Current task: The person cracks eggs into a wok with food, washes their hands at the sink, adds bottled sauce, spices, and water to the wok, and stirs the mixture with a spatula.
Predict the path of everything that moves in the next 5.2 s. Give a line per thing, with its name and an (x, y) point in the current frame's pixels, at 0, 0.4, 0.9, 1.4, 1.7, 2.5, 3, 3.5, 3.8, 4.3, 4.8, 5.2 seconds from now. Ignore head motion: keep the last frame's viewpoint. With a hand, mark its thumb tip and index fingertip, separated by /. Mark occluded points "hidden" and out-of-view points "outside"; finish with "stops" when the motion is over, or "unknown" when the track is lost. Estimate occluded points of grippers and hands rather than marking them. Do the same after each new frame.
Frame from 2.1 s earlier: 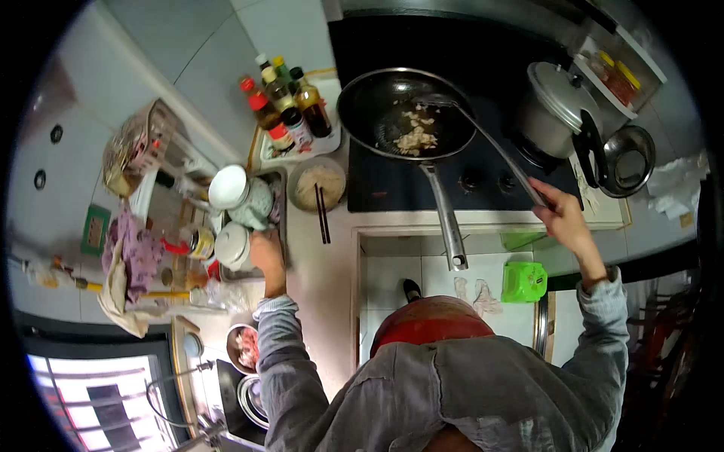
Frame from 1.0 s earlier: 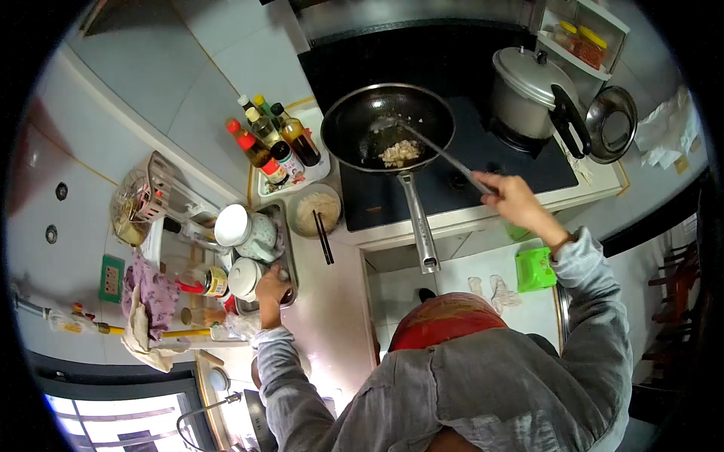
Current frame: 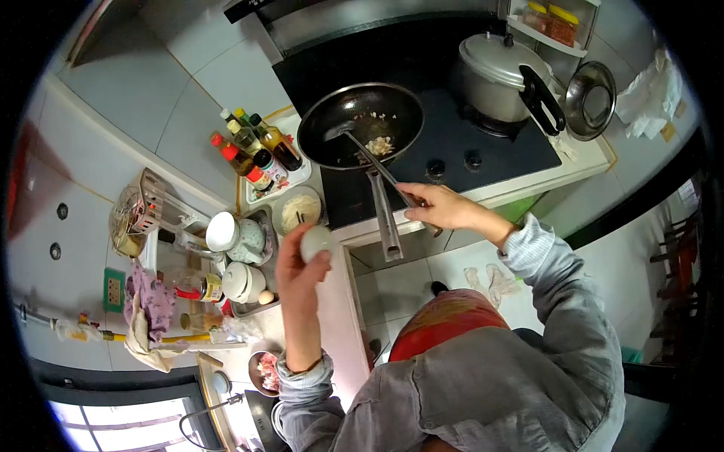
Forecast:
pale greenish-white egg: (317, 243) (427, 190) (441, 112) (417, 107) (375, 98) (364, 100) (360, 79) (368, 84) (364, 86) (309, 105) outside outside
left hand: (327, 254)/(310, 225) (424, 184)/(408, 160) (380, 195)/(362, 184) (376, 182)/(364, 171) (385, 96)/(380, 93) (372, 105)/(359, 96) (370, 85)/(355, 76) (378, 85)/(368, 86) (368, 81)/(361, 87) (284, 106)/(296, 100) outside outside
right hand: (410, 216)/(401, 187) (437, 206)/(416, 168) (441, 123)/(441, 100) (417, 120)/(417, 97) (381, 112)/(373, 89) (380, 107)/(364, 89) (380, 79)/(361, 65) (382, 86)/(365, 67) (373, 86)/(359, 70) (317, 107)/(295, 96) outside outside

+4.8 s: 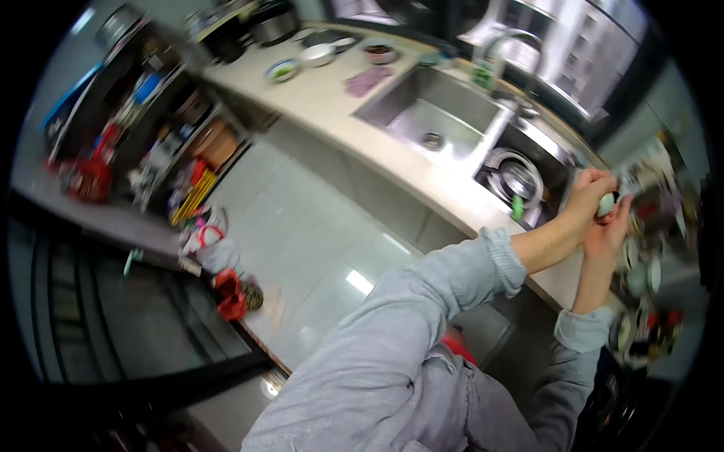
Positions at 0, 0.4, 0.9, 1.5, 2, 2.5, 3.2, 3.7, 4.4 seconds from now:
pale greenish-white egg: (606, 203) (310, 137) (198, 251) (196, 279) hidden hidden hidden hidden hidden
left hand: (612, 179)/(609, 175) (316, 126)/(308, 125) (195, 240)/(194, 249) (191, 282)/(195, 280) (234, 220)/(231, 222) (338, 142)/(331, 134) (442, 98)/(439, 91) (459, 90)/(455, 86) (457, 103)/(442, 96)
right hand: (627, 200)/(611, 187) (349, 122)/(330, 129) (202, 224)/(204, 237) (185, 229)/(189, 236) (248, 190)/(251, 192) (415, 152)/(418, 151) (525, 110)/(537, 119) (535, 110)/(544, 115) (457, 108)/(455, 103)

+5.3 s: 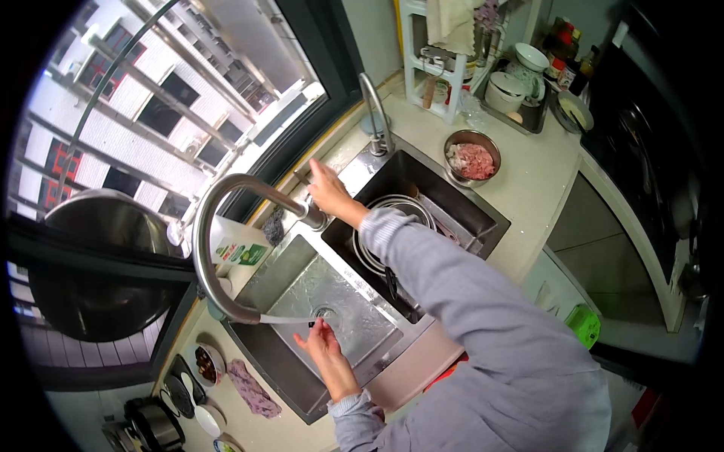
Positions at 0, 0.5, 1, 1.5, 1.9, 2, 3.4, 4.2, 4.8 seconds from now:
brown egg: (515, 118) (515, 118) (515, 118) (515, 118) (515, 118) (515, 118) (515, 118) (541, 98) (676, 175)
steel faucet lever: (305, 183) (291, 195) (306, 193) (306, 193) (306, 193) (306, 193) hidden hidden hidden
left hand: (318, 321)/(293, 334) (321, 319)/(301, 322) (343, 335)/(330, 317) (368, 340)/(332, 335) (490, 266)/(474, 251) (508, 240)/(493, 224) (552, 135)/(547, 124) (560, 97)/(550, 102) (664, 168)/(659, 154)
right hand: (308, 187)/(309, 170) (299, 198)/(292, 186) (384, 331)/(373, 321) (514, 285)/(511, 270) (625, 239)/(630, 228) (647, 230)/(652, 220) (659, 198)/(661, 181) (664, 177)/(667, 165) (674, 177)/(682, 169)

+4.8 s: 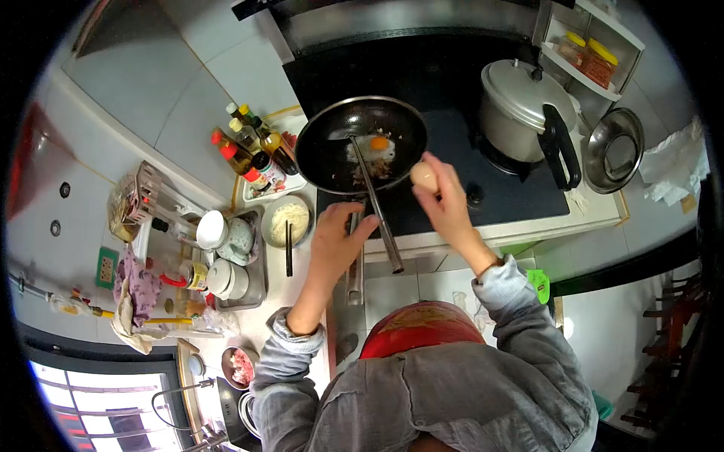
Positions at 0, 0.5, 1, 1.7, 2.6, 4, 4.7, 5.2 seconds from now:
brown egg: (423, 176) (422, 154) (389, 145) (332, 141) (316, 137) outside outside outside
left hand: (374, 224)/(357, 207) (366, 230)/(350, 214) (363, 172)/(354, 162) (333, 136)/(337, 140) (326, 137)/(315, 131) outside outside outside
right hand: (419, 190)/(425, 158) (424, 159)/(429, 136) (387, 156)/(387, 128) (339, 148)/(327, 133) (333, 146)/(313, 130) outside outside outside

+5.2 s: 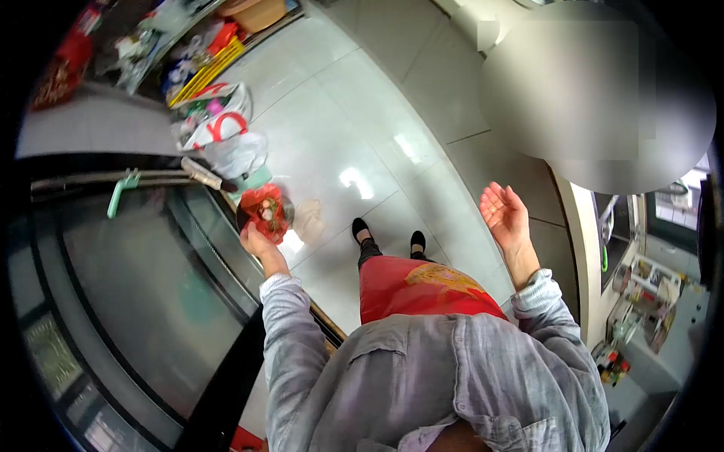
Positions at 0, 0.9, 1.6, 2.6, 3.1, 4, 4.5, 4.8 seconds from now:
left hand: (252, 219)/(249, 222) (456, 174)/(448, 169) (393, 211)/(387, 208) (362, 181)/(356, 180) (377, 171)/(371, 168) (252, 212)/(251, 219) (266, 218)/(259, 217) (347, 163)/(342, 168)
right hand: (508, 187)/(494, 185) (521, 176)/(515, 175) (439, 172)/(440, 173) (424, 156)/(427, 156) (377, 162)/(376, 165) (310, 199)/(309, 200) (443, 167)/(430, 170) (545, 172)/(537, 173)

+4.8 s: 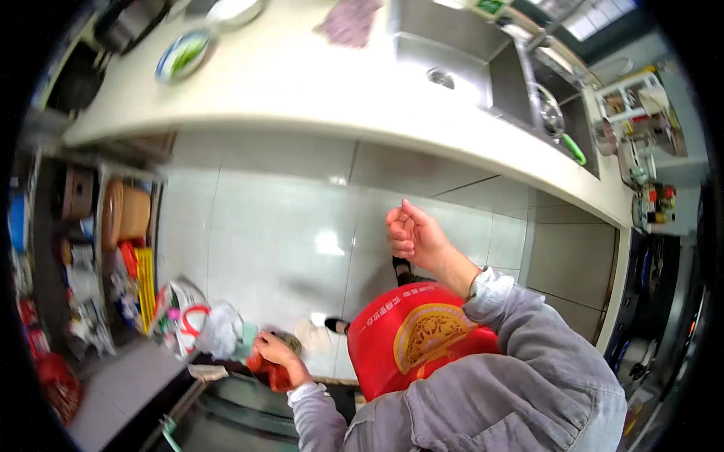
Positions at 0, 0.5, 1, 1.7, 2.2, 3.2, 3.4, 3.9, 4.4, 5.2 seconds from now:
steel faucet lever: hidden (587, 31) (559, 33) (546, 39) (546, 39) (546, 39) (546, 39) (546, 39) (546, 39) (545, 29)
purple patterned dishcloth: (350, 20) (350, 20) (350, 20) (350, 20) (350, 20) (534, 74) (565, 58) (508, 54) (468, 80) (440, 94)
left hand: (263, 331)/(266, 333) (507, 86)/(504, 91) (492, 46)/(492, 52) (499, 54)/(498, 54) (509, 56)/(507, 59) (534, 50)/(528, 48) (505, 55)/(501, 55) (498, 52)/(498, 55) (500, 35)/(506, 47) (494, 50)/(489, 53)
right hand: (407, 200)/(393, 221) (526, 79)/(508, 84) (548, 36)/(555, 43) (510, 47)/(504, 48) (495, 54)/(492, 55) (560, 54)/(554, 54) (562, 56)/(561, 57) (530, 60)/(528, 52) (511, 38)/(506, 35) (551, 27)/(547, 26)

